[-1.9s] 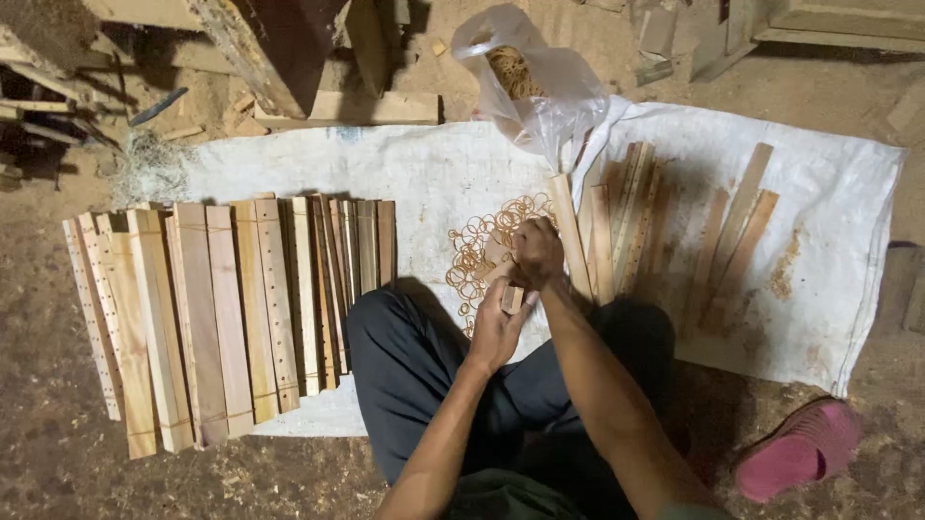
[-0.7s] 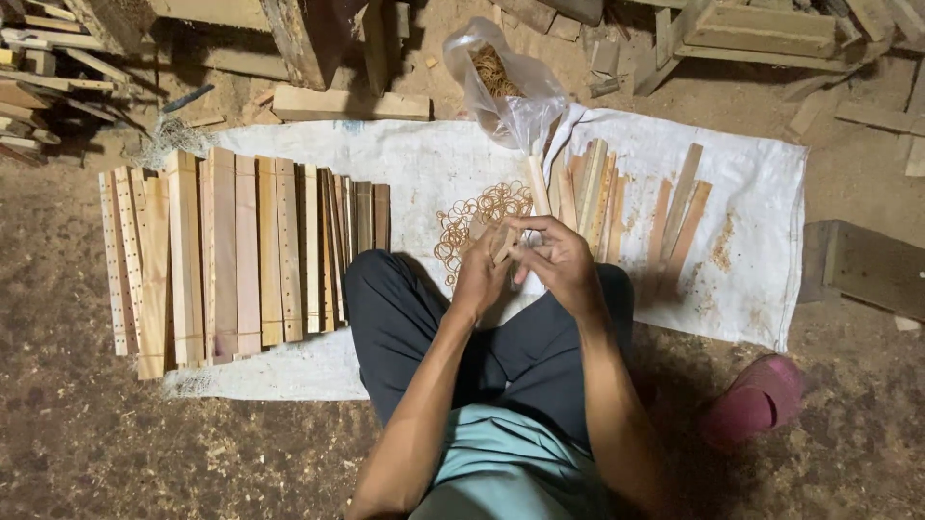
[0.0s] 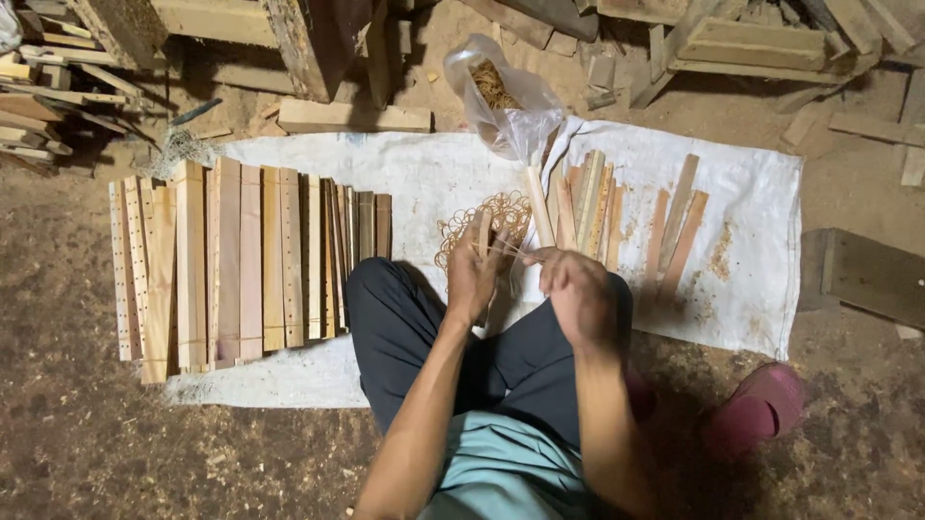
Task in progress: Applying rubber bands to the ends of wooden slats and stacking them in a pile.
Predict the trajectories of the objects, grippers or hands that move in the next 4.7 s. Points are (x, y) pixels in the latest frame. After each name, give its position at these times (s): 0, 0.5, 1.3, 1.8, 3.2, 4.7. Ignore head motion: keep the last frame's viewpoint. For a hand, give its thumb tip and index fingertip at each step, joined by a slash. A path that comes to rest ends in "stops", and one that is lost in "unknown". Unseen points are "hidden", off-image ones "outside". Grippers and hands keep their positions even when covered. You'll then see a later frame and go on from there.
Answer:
grey-brown wooden slat bundle: (484, 238) (508, 246) (527, 258) (521, 264) (161, 229) (206, 271)
left hand: (506, 236)/(497, 225) (526, 257)/(514, 242) (536, 278)/(530, 248) (533, 274)/(531, 245) (196, 289)/(160, 268) (517, 282)/(519, 265)
right hand: (564, 261)/(563, 292) (501, 262)/(516, 212) (545, 245)/(549, 224) (529, 253)/(537, 233) (184, 242)/(206, 222) (550, 272)/(559, 265)

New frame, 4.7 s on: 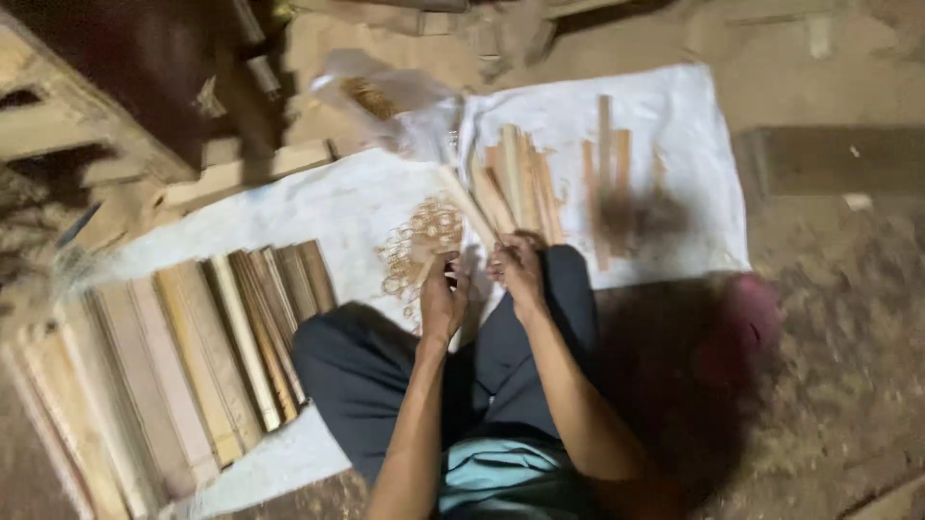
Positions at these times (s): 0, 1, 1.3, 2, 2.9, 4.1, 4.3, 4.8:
reddish and tan wooden slat bundle: (613, 181) (606, 186) (621, 183) (617, 235) (575, 178) (421, 246) (414, 260) (407, 316)
left hand: (464, 275)/(460, 257) (615, 251)/(606, 246) (630, 247)/(623, 240) (609, 226)/(613, 211) (564, 213)/(557, 215) (442, 287)/(439, 272) (430, 300)/(425, 284) (389, 290)/(395, 302)
right hand: (498, 250)/(505, 239) (608, 250)/(629, 240) (622, 249)/(627, 242) (663, 255)/(663, 245) (592, 224)/(605, 219) (459, 350)/(458, 302) (453, 360)/(450, 314) (447, 353)/(446, 337)

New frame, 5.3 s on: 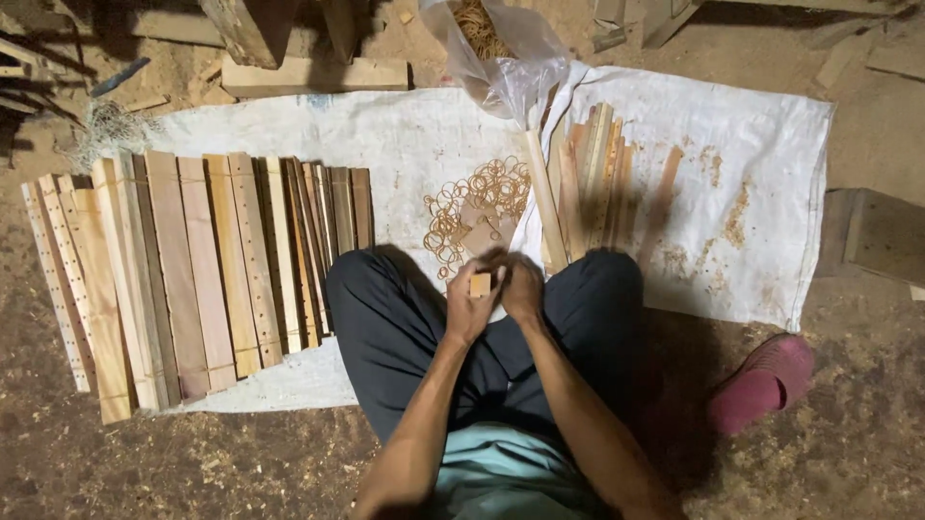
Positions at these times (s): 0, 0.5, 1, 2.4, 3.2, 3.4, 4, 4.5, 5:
reddish and tan wooden slat bundle: (481, 285) (479, 273) (477, 269) (488, 242) (491, 251) (493, 252) (520, 285) (499, 261) (459, 282)
tan rubber band: hidden hidden hidden (520, 259) (516, 295) (535, 293) (549, 316) (432, 279) (340, 250)
left hand: (513, 267)/(506, 267) (501, 254)/(492, 257) (501, 256)/(491, 250) (511, 261)/(511, 243) (512, 271)/(504, 247) (528, 271)/(524, 256) (539, 284)/(515, 264) (529, 282)/(513, 260) (400, 248)/(397, 241)
right hand: (501, 270)/(491, 267) (487, 206)/(489, 199) (480, 197)/(485, 197) (555, 240)/(537, 259) (530, 318)/(555, 320) (632, 303)/(623, 331) (513, 329)/(535, 253) (540, 308)/(551, 244) (549, 320)/(555, 283)

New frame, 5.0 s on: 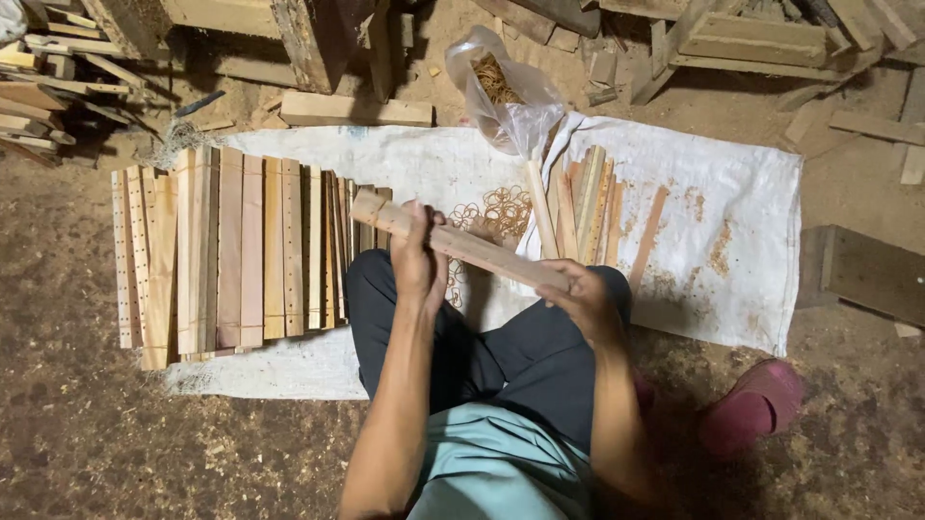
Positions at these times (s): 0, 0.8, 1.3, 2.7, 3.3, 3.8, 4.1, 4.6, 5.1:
reddish and tan wooden slat bundle: (462, 247) (504, 263) (489, 257) (474, 238) (499, 253) (508, 252) (491, 244) (514, 241) (523, 248)
tan rubber band: hidden hidden hidden (511, 207) (517, 250) (522, 265) (519, 260) (530, 242) (529, 249)
left hand: (421, 208)/(418, 206) (521, 285)/(520, 250) (514, 256)/(501, 255) (502, 230)/(491, 228) (519, 266)/(513, 250) (522, 271)/(513, 233) (521, 237)/(499, 223) (530, 257)/(515, 233) (533, 267)/(522, 233)
right hand: (534, 289)/(540, 261) (495, 266)/(501, 243) (523, 226)/(518, 221) (513, 202)/(512, 201) (536, 249)/(524, 231) (521, 274)/(532, 240) (560, 271)/(560, 296) (523, 253)/(534, 210) (515, 268)/(521, 234)

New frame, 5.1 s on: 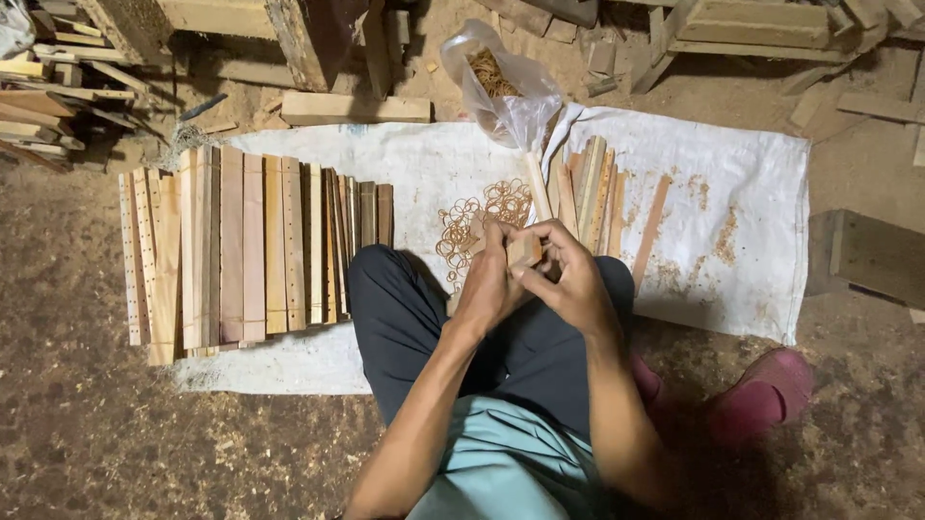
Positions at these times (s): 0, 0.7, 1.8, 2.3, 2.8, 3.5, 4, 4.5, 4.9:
reddish and tan wooden slat bundle: (520, 253) (506, 245) (343, 204) (183, 240) (195, 253) (190, 263) (154, 287) stops
pale yellow wooden slat bundle: (551, 188) (551, 188) (551, 188) (551, 188) (551, 188) (551, 188) (551, 188) (551, 188) (550, 235)
tan rubber band: (526, 254) hidden (301, 150) (100, 198) hidden hidden hidden hidden hidden
left hand: (530, 272)/(519, 238) (501, 276)/(493, 257) (302, 281)/(271, 257) (150, 318)/(115, 303) (170, 317)/(149, 303) (167, 309)/(155, 298) (219, 232)/(213, 218) (489, 255)/(496, 243) (552, 268)/(544, 256)
right hand: (512, 274)/(518, 239) (495, 252)/(508, 239) (291, 215)/(311, 210) (125, 282)/(164, 247) (160, 310)/(166, 266) (143, 310)/(136, 281) (311, 239)/(306, 224) (521, 247)/(523, 241) (571, 261)/(592, 242)

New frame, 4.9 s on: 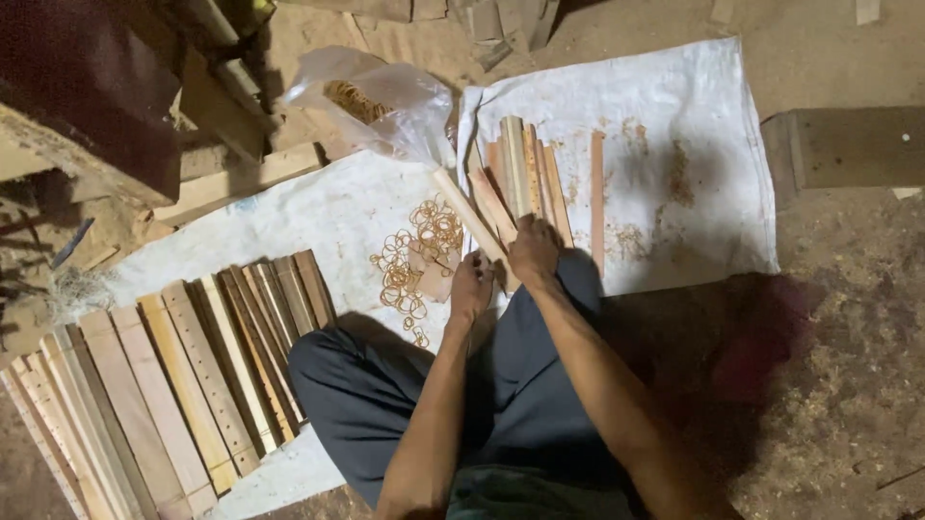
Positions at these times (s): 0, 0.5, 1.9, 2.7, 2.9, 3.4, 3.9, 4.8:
pale yellow wooden slat bundle: (483, 221) (487, 193) (429, 258) (419, 308) (412, 321) (407, 339) (371, 350) (383, 333)
left hand: (491, 267)/(479, 254) (500, 257)/(491, 248) (425, 322)/(413, 290) (429, 363)/(407, 325) (414, 377)/(368, 323) (413, 372)/(401, 340) (389, 337)/(379, 341) (399, 321)/(381, 316)
right hand: (513, 245)/(529, 217) (507, 223)/(524, 199) (438, 310)/(437, 284) (402, 335)/(401, 302) (406, 341)/(404, 313) (415, 351)/(404, 330) (424, 326)/(408, 310) (397, 245)/(400, 243)

